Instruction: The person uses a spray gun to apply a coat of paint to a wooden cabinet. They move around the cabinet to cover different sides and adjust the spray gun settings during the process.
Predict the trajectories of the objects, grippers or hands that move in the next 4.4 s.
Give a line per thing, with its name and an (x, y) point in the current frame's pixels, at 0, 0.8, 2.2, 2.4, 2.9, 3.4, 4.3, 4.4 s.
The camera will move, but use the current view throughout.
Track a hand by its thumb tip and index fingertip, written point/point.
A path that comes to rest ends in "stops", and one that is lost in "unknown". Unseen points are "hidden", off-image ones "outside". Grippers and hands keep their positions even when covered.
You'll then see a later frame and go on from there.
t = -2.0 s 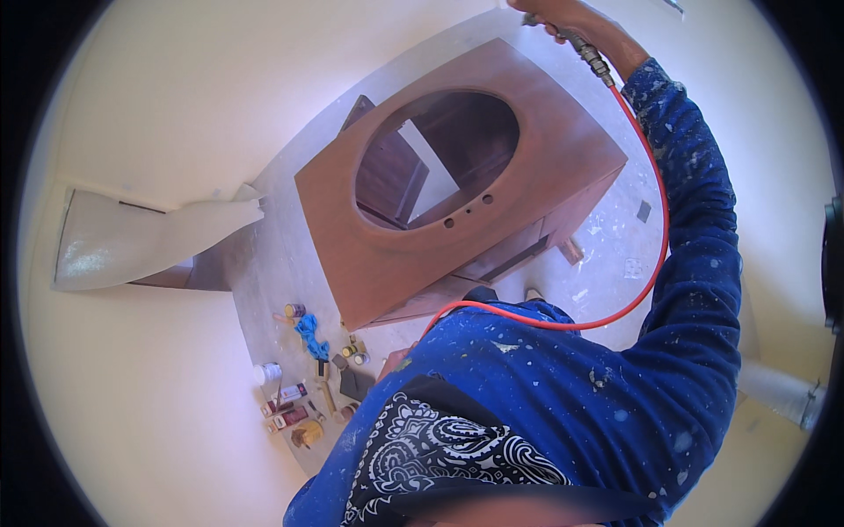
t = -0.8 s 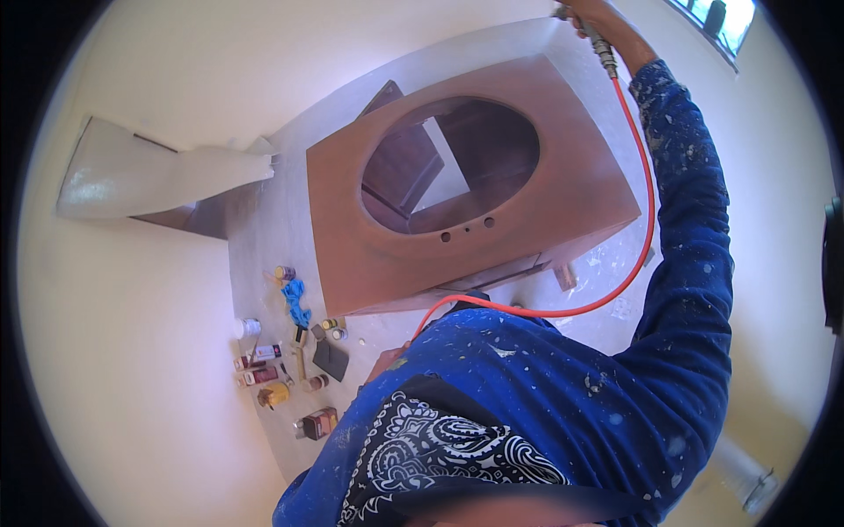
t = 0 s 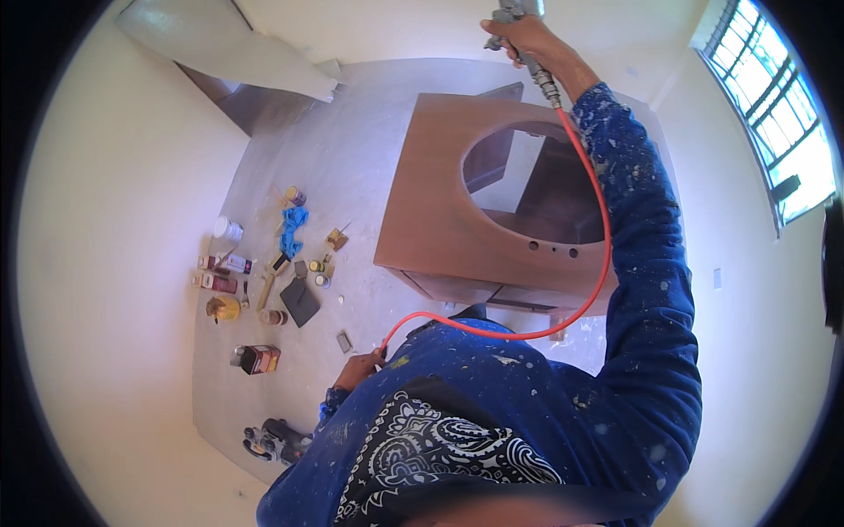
metal spray gun with paint cup: (512, 16) (673, 105) (428, 67) (438, 77) (420, 110) (388, 126) (310, 142) (312, 143)
red air hose: (521, 336) (551, 351) (447, 366) (443, 376) (426, 405) (379, 412) (339, 415) (338, 414)
left hand: (380, 359)/(382, 367) (382, 342)/(383, 352) (331, 326)/(335, 345) (326, 346)/(331, 364) (315, 365)/(320, 383) (279, 354)/(287, 369) (258, 348)/(266, 360) (258, 348)/(265, 360)
right hand: (481, 26)/(504, 41) (640, 96)/(650, 113) (403, 87)/(423, 92) (407, 91)/(429, 102) (388, 132)/(412, 140) (349, 155)/(388, 159) (288, 160)/(317, 176) (291, 159)/(320, 176)

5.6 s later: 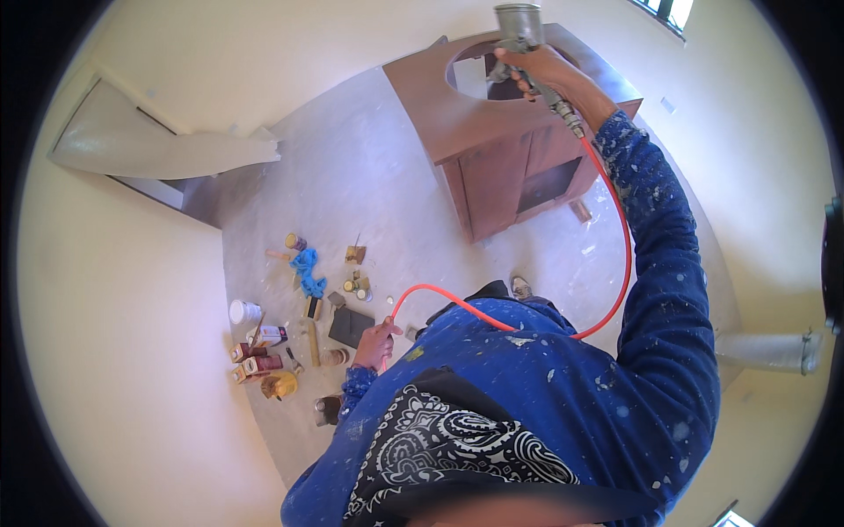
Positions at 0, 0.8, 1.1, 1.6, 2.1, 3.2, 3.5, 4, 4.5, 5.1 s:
metal spray gun with paint cup: (516, 43) (664, 48) (577, 46) (464, 73) (566, 55) (693, 47) (663, 35) (683, 38) (691, 104) (687, 87)
red air hose: (509, 328) (600, 277) (517, 277) (493, 301) (520, 279) (650, 247) (603, 246) (634, 222) (582, 179) (586, 186)
left hand: (388, 318)/(398, 335) (457, 270)/(454, 290) (438, 288)/(442, 306) (413, 318)/(421, 334) (441, 284)/(445, 301) (509, 216)/(510, 236) (505, 216)/(505, 235) (510, 202)/(509, 223) (541, 175)/(531, 194) (557, 196)/(547, 215)
right hand: (495, 53)/(507, 66) (646, 53)/(654, 66) (565, 58)/(576, 70) (452, 88)/(468, 101) (555, 67)/(565, 79) (677, 51)/(684, 62) (658, 38)/(660, 50) (672, 48)/(673, 47) (678, 113)/(680, 109) (678, 96)/(680, 90)

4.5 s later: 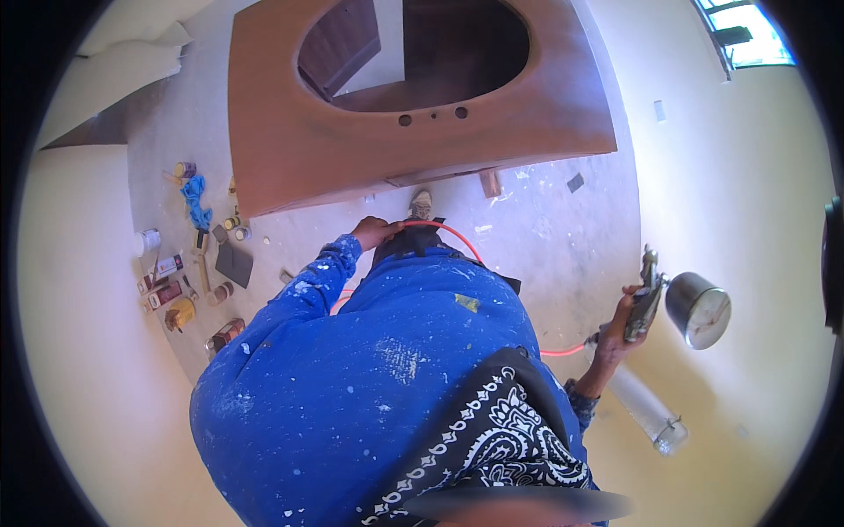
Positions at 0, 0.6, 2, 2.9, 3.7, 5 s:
metal spray gun with paint cup: (662, 299) (692, 236) (676, 380) hidden hidden hidden
red air hose: (462, 238) (475, 226) (412, 337) (283, 304) (180, 242) (169, 257)
left hand: (403, 224)/(386, 240) (423, 243)/(406, 259) (367, 381)/(367, 377) (228, 377)/(246, 377) (165, 322)/(188, 328) (203, 354)/(226, 349)
right hand: (630, 294)/(644, 283) (665, 240)/(678, 223) (612, 391)/(656, 361) unknown

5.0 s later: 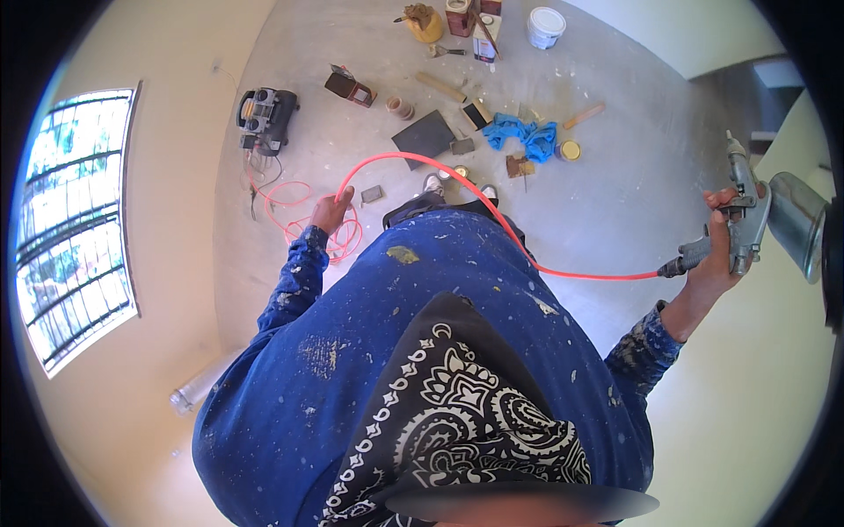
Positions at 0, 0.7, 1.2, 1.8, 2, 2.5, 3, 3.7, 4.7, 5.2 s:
metal spray gun with paint cup: (757, 221) (744, 163) (154, 2) hidden (41, 280) (104, 345) (99, 337) (84, 301) (87, 209) (129, 294)
red air hose: (480, 196) (372, 197) (281, 199) (219, 158) (217, 179) (246, 170) (264, 157) (235, 186) (141, 220) (195, 261)
left hand: (349, 188)/(345, 209) (321, 233)/(322, 238) (292, 246)/(284, 261) (283, 256)/(302, 265) (312, 275)/(343, 278) (373, 278)/(398, 282) (403, 280)/(407, 281) (430, 290)/(437, 298) (304, 289)/(354, 270) (358, 280)/(374, 263)
right hand: (717, 211)/(747, 184) (609, 139)/(634, 58) (181, 13)/(182, 10) unknown

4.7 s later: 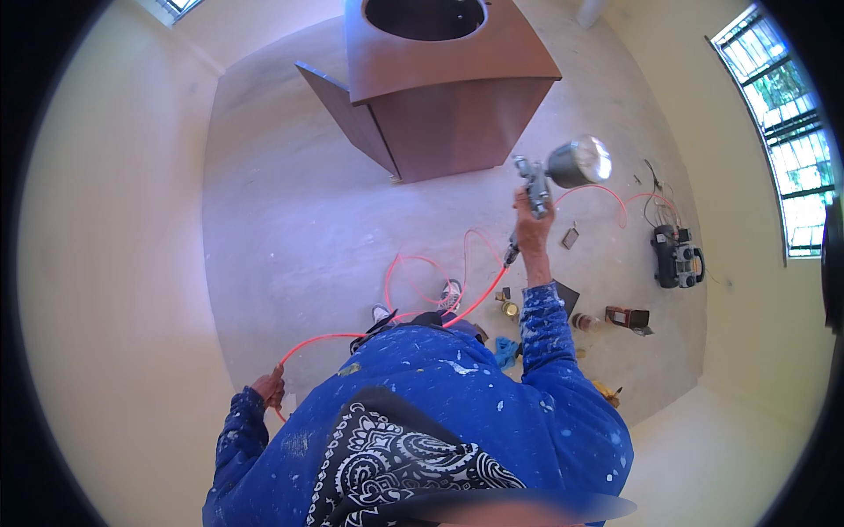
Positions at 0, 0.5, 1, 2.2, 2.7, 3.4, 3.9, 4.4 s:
metal spray gun with paint cup: (549, 175) (365, 228) (336, 257) (309, 317) (290, 319) (302, 328) (288, 325) (280, 327)
red air hose: (356, 335) (291, 369) (312, 333) (358, 247) stops
wooden cabinet door: (351, 119) (351, 119) (351, 119) (341, 117) (340, 105) (354, 102) (350, 104) (330, 104)
left hand: (281, 361)/(273, 388) (282, 367)/(287, 374) (294, 375)/(298, 378) (320, 111)/(309, 106) (330, 104)/(320, 96) (344, 105)/(345, 94) (345, 104)/(343, 93) (334, 120)/(334, 108)
right hand: (519, 191)/(527, 179) (380, 263)/(370, 234) (360, 283)/(338, 260) (273, 351)/(328, 321) (260, 341)/(311, 315) (271, 343)/(319, 322) (264, 340)/(305, 316) (256, 339)/(300, 318)

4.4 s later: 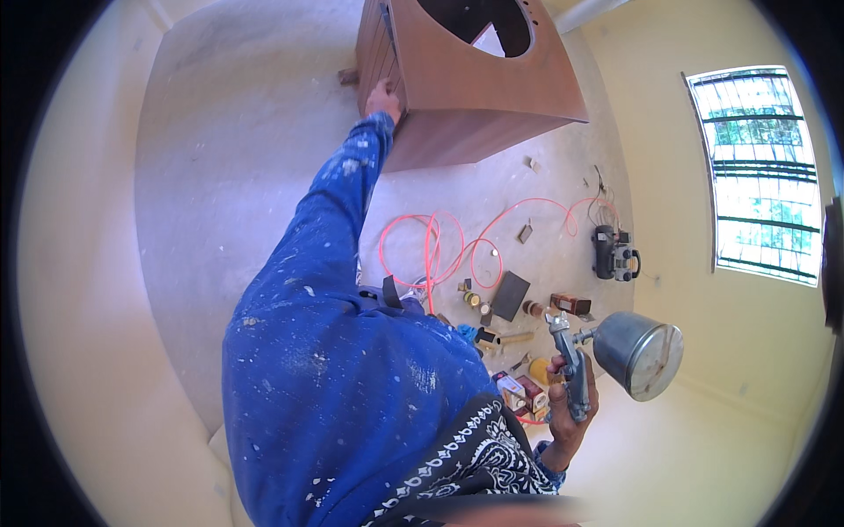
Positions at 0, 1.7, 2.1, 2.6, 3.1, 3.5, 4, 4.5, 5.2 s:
metal spray gun with paint cup: (593, 361) (457, 264) (506, 244) (601, 238) (466, 264) (461, 255) (446, 256) (417, 249) (418, 254)
red air hose: (430, 256) (414, 337) (417, 332) (460, 319) (464, 315) (451, 314) (436, 314) stops
wooden cabinet door: (386, 82) (419, 142) (419, 142) hidden hidden hidden hidden hidden hidden
left hand: (396, 103)/(394, 88) (354, 356)/(350, 373) (343, 350)/(339, 367) (384, 340)/(373, 356) (423, 332)/(410, 339) (408, 331)/(395, 333) stops
right hand: (556, 386)/(576, 349) (474, 291)/(469, 270) (494, 271)/(501, 254) (578, 254)/(591, 240) (486, 272)/(480, 264) (478, 274)/(474, 258) (462, 261)/(460, 253) (438, 255)/(431, 248) (436, 255)/(428, 248)

